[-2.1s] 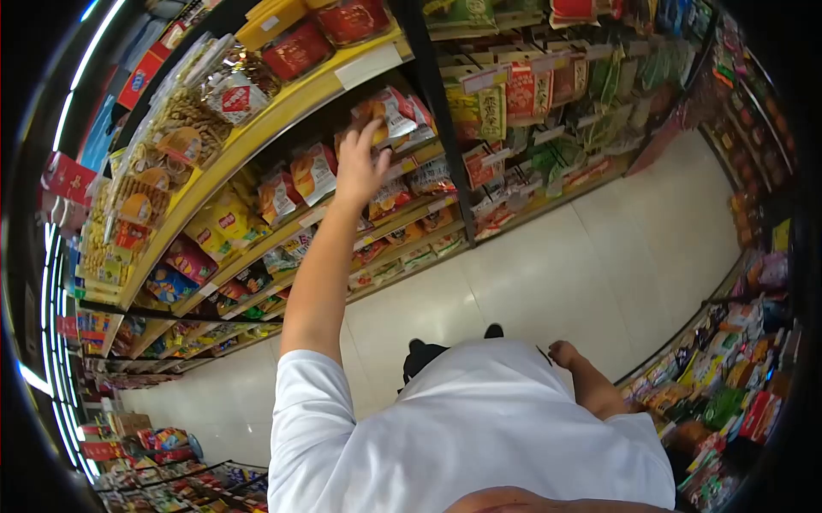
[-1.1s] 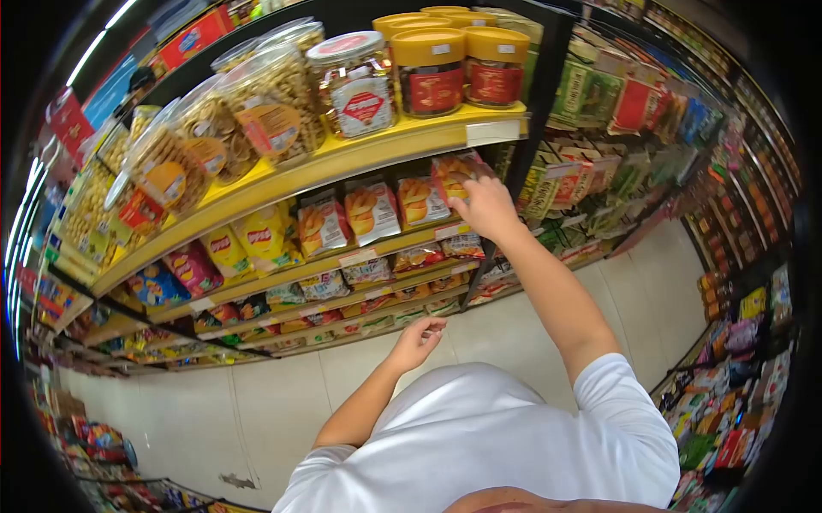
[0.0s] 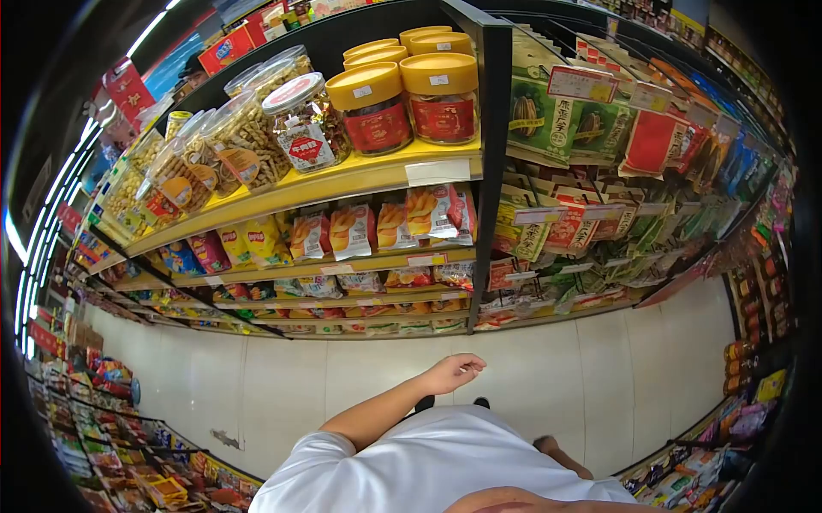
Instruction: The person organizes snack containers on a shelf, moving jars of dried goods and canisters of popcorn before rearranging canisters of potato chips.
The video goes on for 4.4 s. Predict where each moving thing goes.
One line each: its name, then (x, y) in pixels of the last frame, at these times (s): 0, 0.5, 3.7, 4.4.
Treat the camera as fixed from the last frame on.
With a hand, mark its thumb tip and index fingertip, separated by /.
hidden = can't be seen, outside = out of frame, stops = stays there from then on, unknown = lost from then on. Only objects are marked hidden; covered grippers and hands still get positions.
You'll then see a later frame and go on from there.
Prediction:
left hand: (475, 373)/(482, 367) (436, 357)/(445, 350) unknown
right hand: (531, 448)/(530, 444) (476, 247)/(471, 227) unknown

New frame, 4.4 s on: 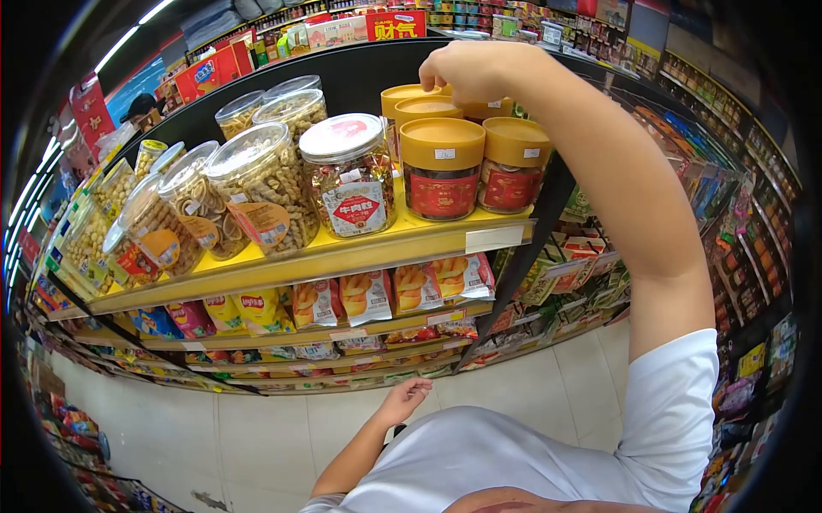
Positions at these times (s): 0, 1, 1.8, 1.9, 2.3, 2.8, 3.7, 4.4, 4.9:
left hand: (426, 392)/(430, 384) (425, 396)/(429, 388) (428, 397)/(432, 389) (428, 397)/(433, 389) (423, 394)/(427, 386) (417, 396)/(422, 388) (407, 390)/(412, 381) (332, 402)/(341, 394) (323, 407)/(333, 400)
right hand: (461, 105)/(434, 86) (496, 96)/(485, 85) (483, 107)/(479, 98) (486, 100)/(479, 91) (465, 79)/(457, 72) (464, 91)/(461, 89) (328, 166)/(342, 123) (216, 185)/(231, 141) (213, 186)/(237, 142)

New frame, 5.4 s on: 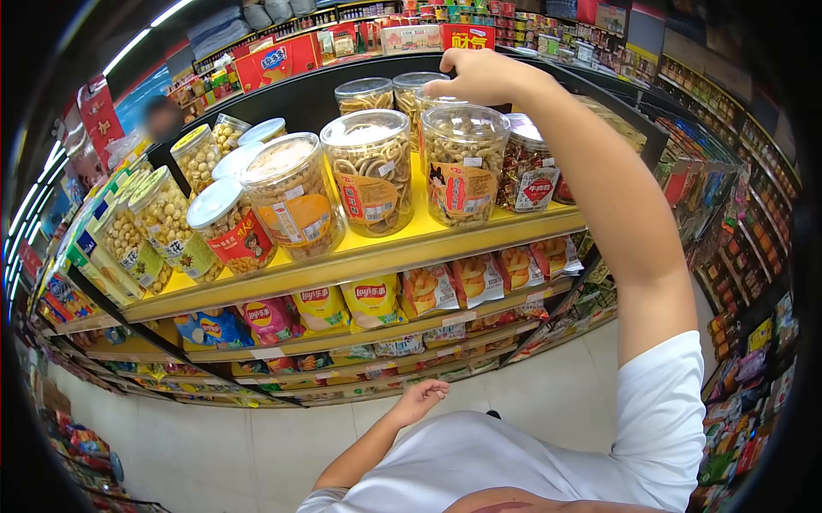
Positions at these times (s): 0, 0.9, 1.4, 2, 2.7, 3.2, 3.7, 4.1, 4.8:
left hand: (442, 395)/(447, 387) (437, 396)/(442, 387) (421, 402)/(426, 393) (402, 402)/(406, 394) (399, 395)/(402, 387) (401, 399)/(404, 391) (406, 416)/(409, 408) (411, 412)/(414, 405) (345, 392)/(352, 383)
right hand: (428, 92)/(452, 67) (345, 117)/(344, 92) (354, 168)/(336, 120) (399, 91)/(403, 66) (340, 95)/(351, 70) (347, 113)/(350, 89) (351, 123)/(340, 98) (374, 86)/(343, 59) (402, 408)/(400, 407)

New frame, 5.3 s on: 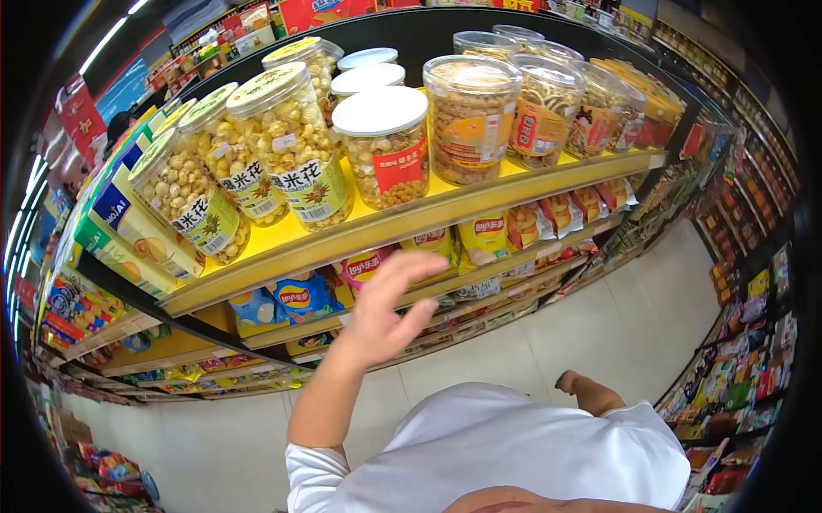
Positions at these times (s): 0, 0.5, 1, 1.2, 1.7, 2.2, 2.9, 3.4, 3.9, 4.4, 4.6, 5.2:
left hand: (433, 301)/(440, 265) (525, 106)/(492, 39) (506, 99)/(483, 50) (496, 99)/(478, 55) unknown
right hand: (559, 388)/(551, 388) (496, 378)/(493, 372) (574, 420)/(573, 420) (553, 406)/(552, 406) unknown

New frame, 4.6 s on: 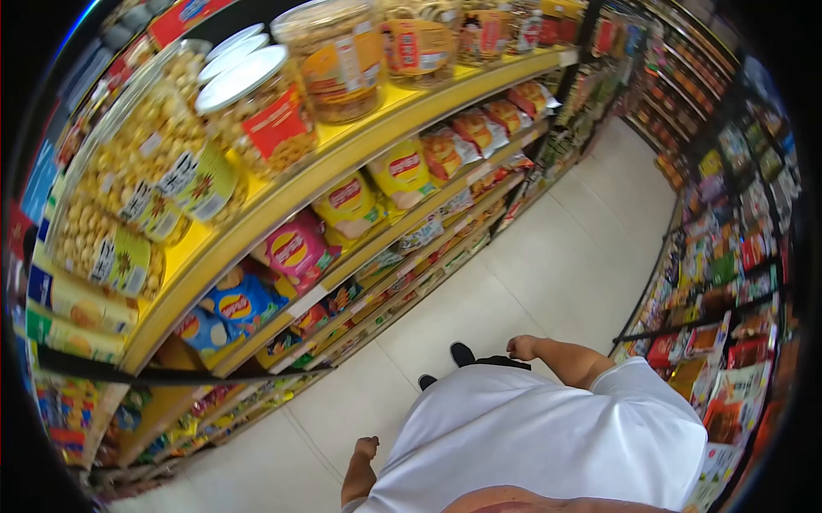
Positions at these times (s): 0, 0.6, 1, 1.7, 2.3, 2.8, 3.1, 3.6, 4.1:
left hand: (382, 436)/(380, 440) (401, 383)/(401, 391) (441, 351)/(440, 361) (458, 321)/(453, 329) (459, 322)/(456, 329) (452, 341)/(449, 347) (440, 351)/(437, 358) (407, 402)/(408, 407) (344, 408)/(351, 408)
right hand: (509, 357)/(508, 351) (500, 322)/(497, 318) (546, 292)/(546, 290) (548, 289)/(544, 288) (554, 278)/(550, 278) (534, 270)/(533, 270) (535, 278)/(535, 279) (494, 311)/(492, 308) (452, 324)/(446, 320)

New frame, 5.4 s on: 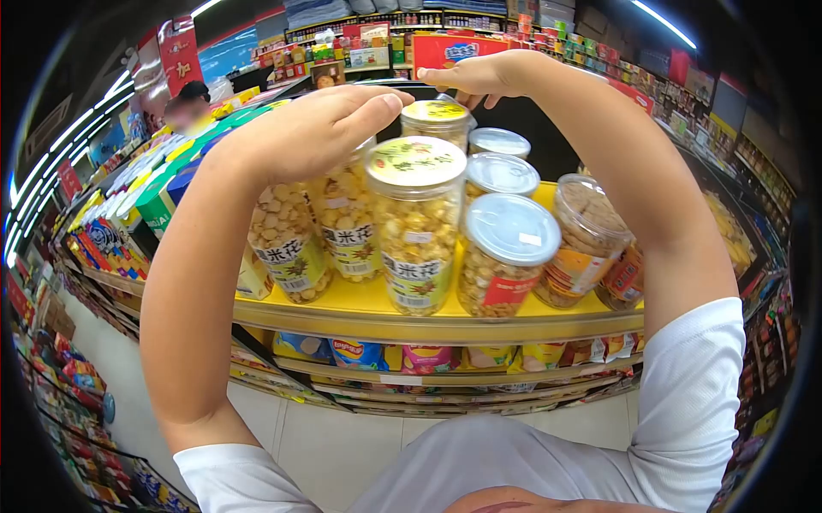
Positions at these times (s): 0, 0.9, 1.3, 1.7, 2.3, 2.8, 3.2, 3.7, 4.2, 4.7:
popcorn canister with yellow lid: (452, 105) (358, 112) (360, 116) (353, 116) stops
left hand: (388, 103)/(393, 102) (262, 146)/(276, 138) (267, 152)/(277, 146) (282, 136)/(292, 129) (327, 103)/(329, 104) (298, 172)/(309, 144) (247, 261)/(263, 232) (295, 446)/(300, 456) (270, 465)/(273, 469) (300, 434)/(310, 427)
right hand: (415, 74)/(444, 84) (352, 118)/(365, 102) (339, 128)/(373, 107) (365, 80)/(395, 74) (615, 274)/(603, 235) (569, 425)/(563, 411) (551, 358)/(547, 330) (309, 453)/(304, 437) (355, 465)/(356, 454) (390, 469)/(391, 459)

